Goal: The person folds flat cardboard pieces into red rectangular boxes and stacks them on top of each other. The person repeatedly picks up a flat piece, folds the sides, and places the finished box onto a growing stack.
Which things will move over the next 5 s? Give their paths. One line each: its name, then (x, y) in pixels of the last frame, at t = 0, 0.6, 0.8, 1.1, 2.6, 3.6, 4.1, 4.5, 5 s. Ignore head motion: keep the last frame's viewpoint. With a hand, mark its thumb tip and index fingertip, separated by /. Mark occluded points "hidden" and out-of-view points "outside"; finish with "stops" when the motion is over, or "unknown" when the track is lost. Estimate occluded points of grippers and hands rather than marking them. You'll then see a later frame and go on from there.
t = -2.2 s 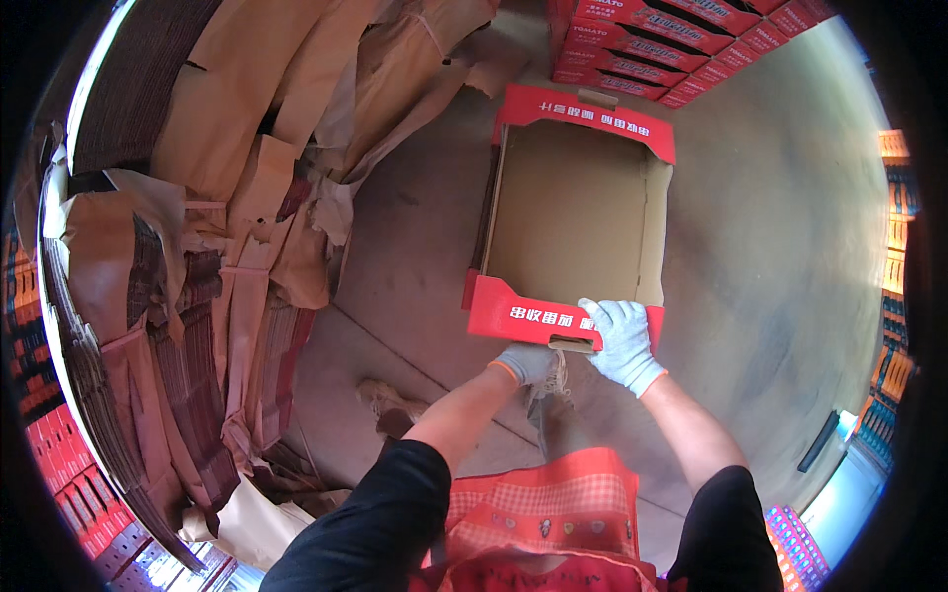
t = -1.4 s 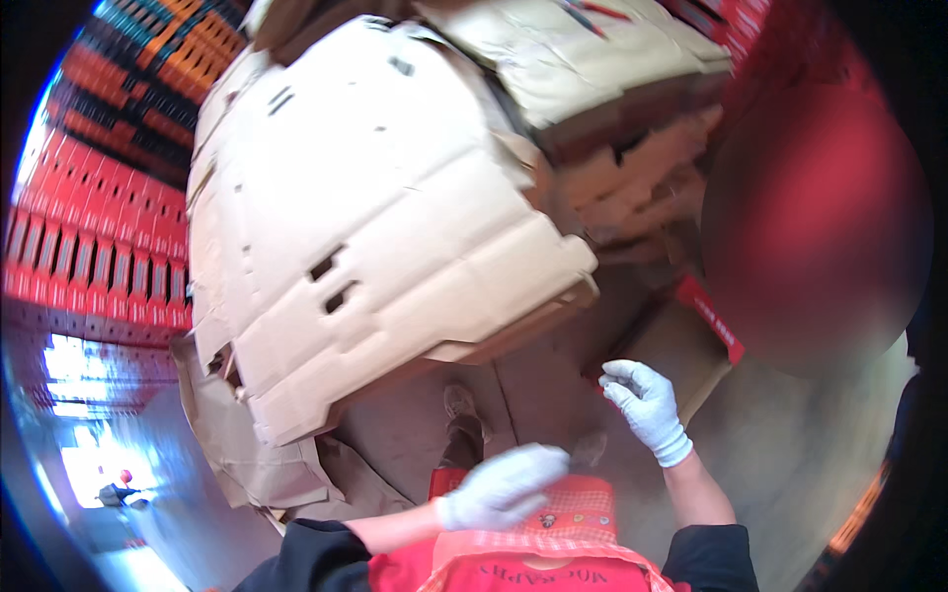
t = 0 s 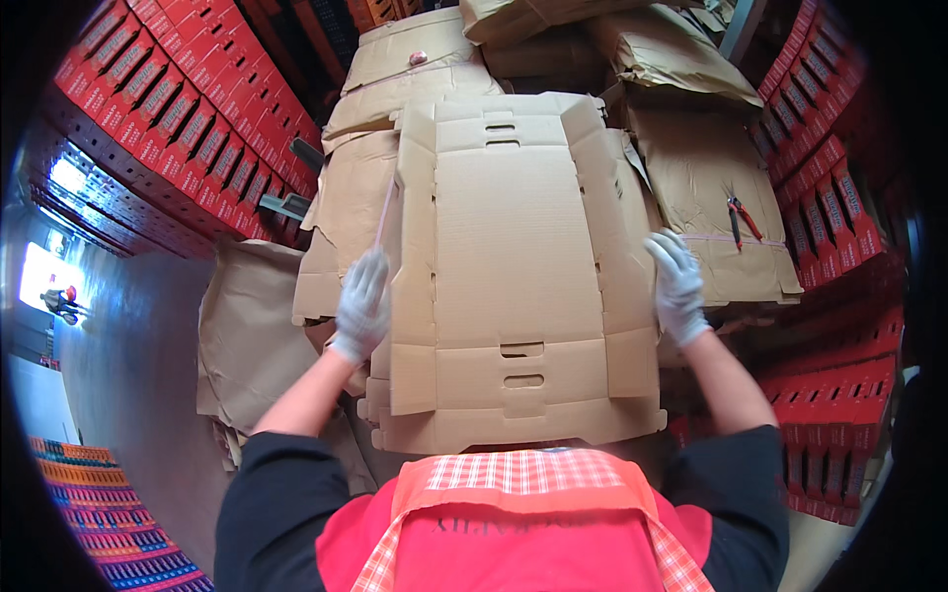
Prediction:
red cardboard tomato box: (515, 249) (506, 277) (518, 307) (515, 247) (425, 247) (485, 248) (550, 184) (551, 186) (482, 218)
left hand: (397, 296)/(397, 263) (455, 396)/(442, 387) (428, 437)/(431, 414) (428, 307)/(409, 269) (571, 343)/(547, 226) (457, 414)/(405, 324) (654, 387)/(574, 278) (650, 410)/(631, 287) (571, 422)/(541, 329)
right hand: (629, 286)/(623, 260) (598, 409)/(594, 391) (605, 444)/(597, 422) (596, 297)/(612, 254) (611, 207)/(639, 220) (609, 274)/(602, 280) (610, 306)/(630, 260) (525, 300)/(498, 276) (473, 197)/(482, 177)

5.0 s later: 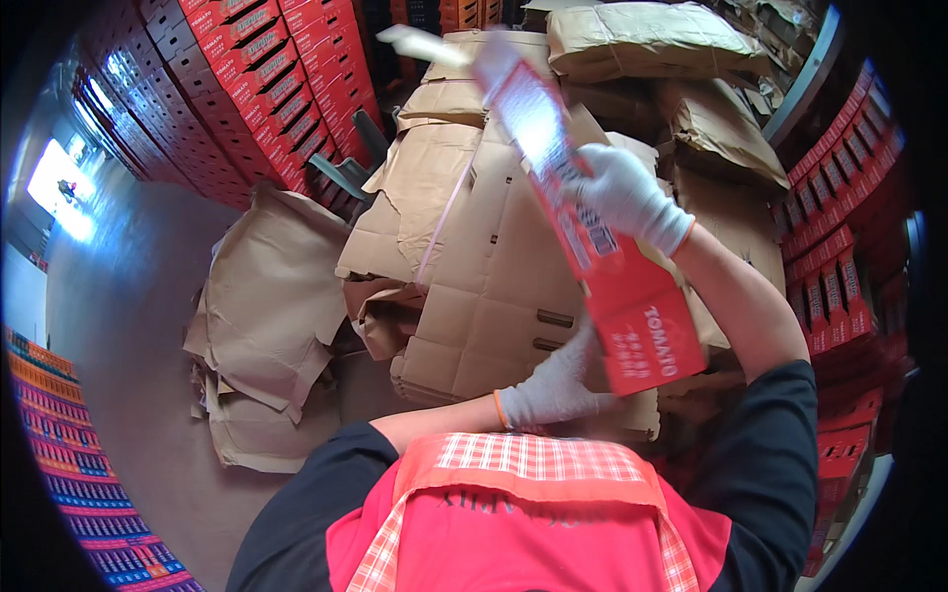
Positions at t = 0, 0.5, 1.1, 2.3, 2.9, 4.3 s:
red cardboard tomato box: (575, 215) (569, 291) (579, 284) (536, 265) (551, 246) (645, 239)
left hand: (617, 399)/(605, 316) (438, 299)/(476, 274) (482, 385)/(485, 355) (579, 409)/(591, 385) (650, 337)/(639, 243) (621, 380)/(669, 311)
right hand: (572, 195)/(579, 183) (651, 352)/(638, 332) (634, 391)/(636, 362) (619, 251)/(615, 205) (714, 245)/(727, 268) (644, 293)/(643, 293)

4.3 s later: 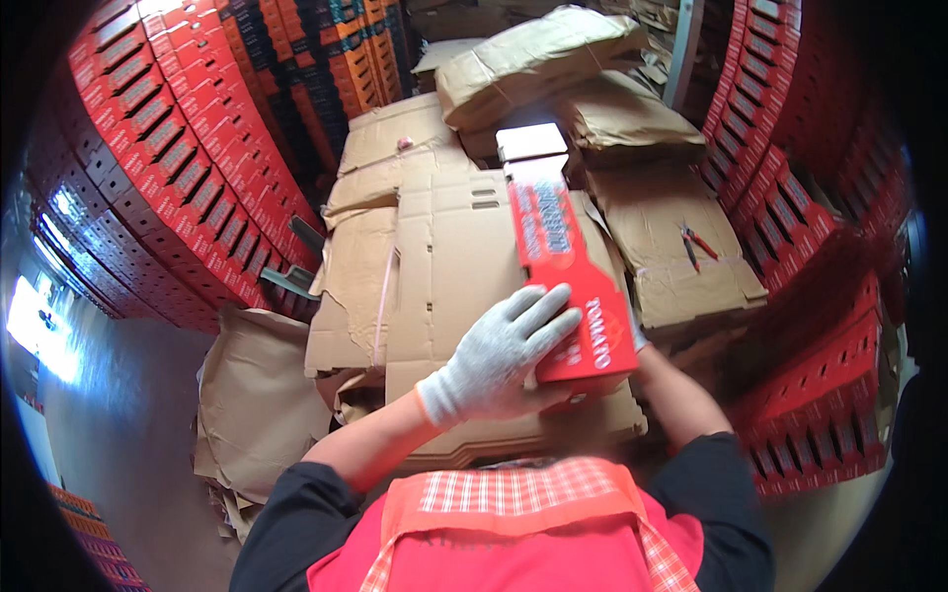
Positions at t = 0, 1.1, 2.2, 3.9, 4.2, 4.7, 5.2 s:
red cardboard tomato box: (555, 259) (425, 271) (705, 485) (607, 481) (607, 481) (607, 481) hidden
red cardboard tomato box: (477, 266) (477, 266) (477, 266) (507, 287) (507, 302) (500, 305) (498, 314)
left hand: (559, 395)/(577, 321) (476, 394)/(468, 360) (570, 559)/(588, 553) (398, 326)/(381, 315) (399, 322)/(403, 312) (392, 365)/(406, 344) (452, 407)/(444, 399)
right hand: (586, 305)/(586, 304) (488, 291)/(482, 268) (633, 551)/(668, 525) (594, 321)/(624, 309) (601, 325)/(597, 319) (628, 327)/(617, 312) (577, 400)/(571, 381)

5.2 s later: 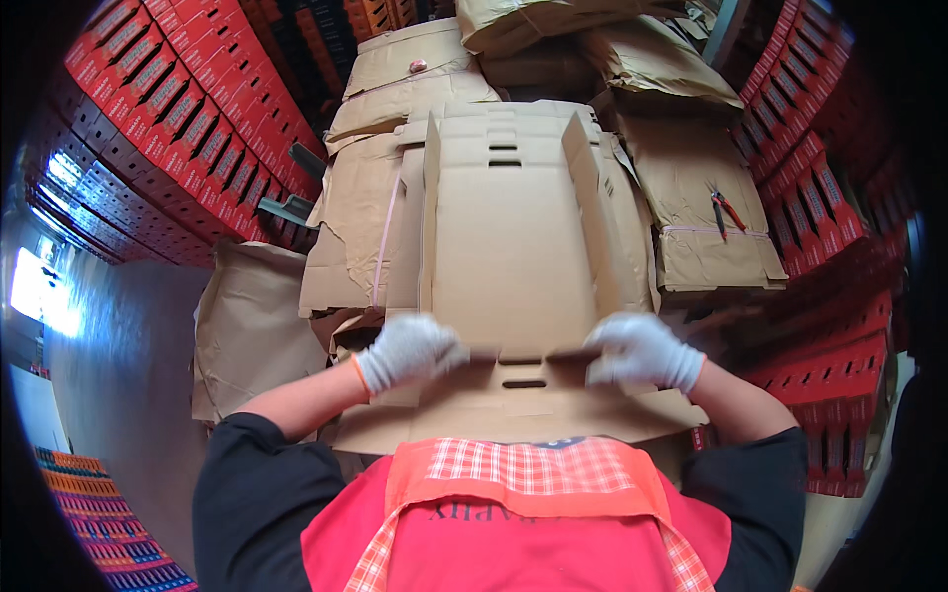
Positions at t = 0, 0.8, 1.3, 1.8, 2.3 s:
red cardboard tomato box: (511, 255) (529, 235) (464, 241) (476, 207) (484, 199)
left hand: (458, 361)/(449, 351) (427, 297)/(424, 274) (532, 370)/(535, 357) (603, 308)/(579, 204) (601, 305)/(592, 211)
right hand: (595, 367)/(590, 345) (620, 266)/(619, 236) (549, 226)/(546, 174) (650, 203)/(663, 168) (637, 188)/(664, 205)

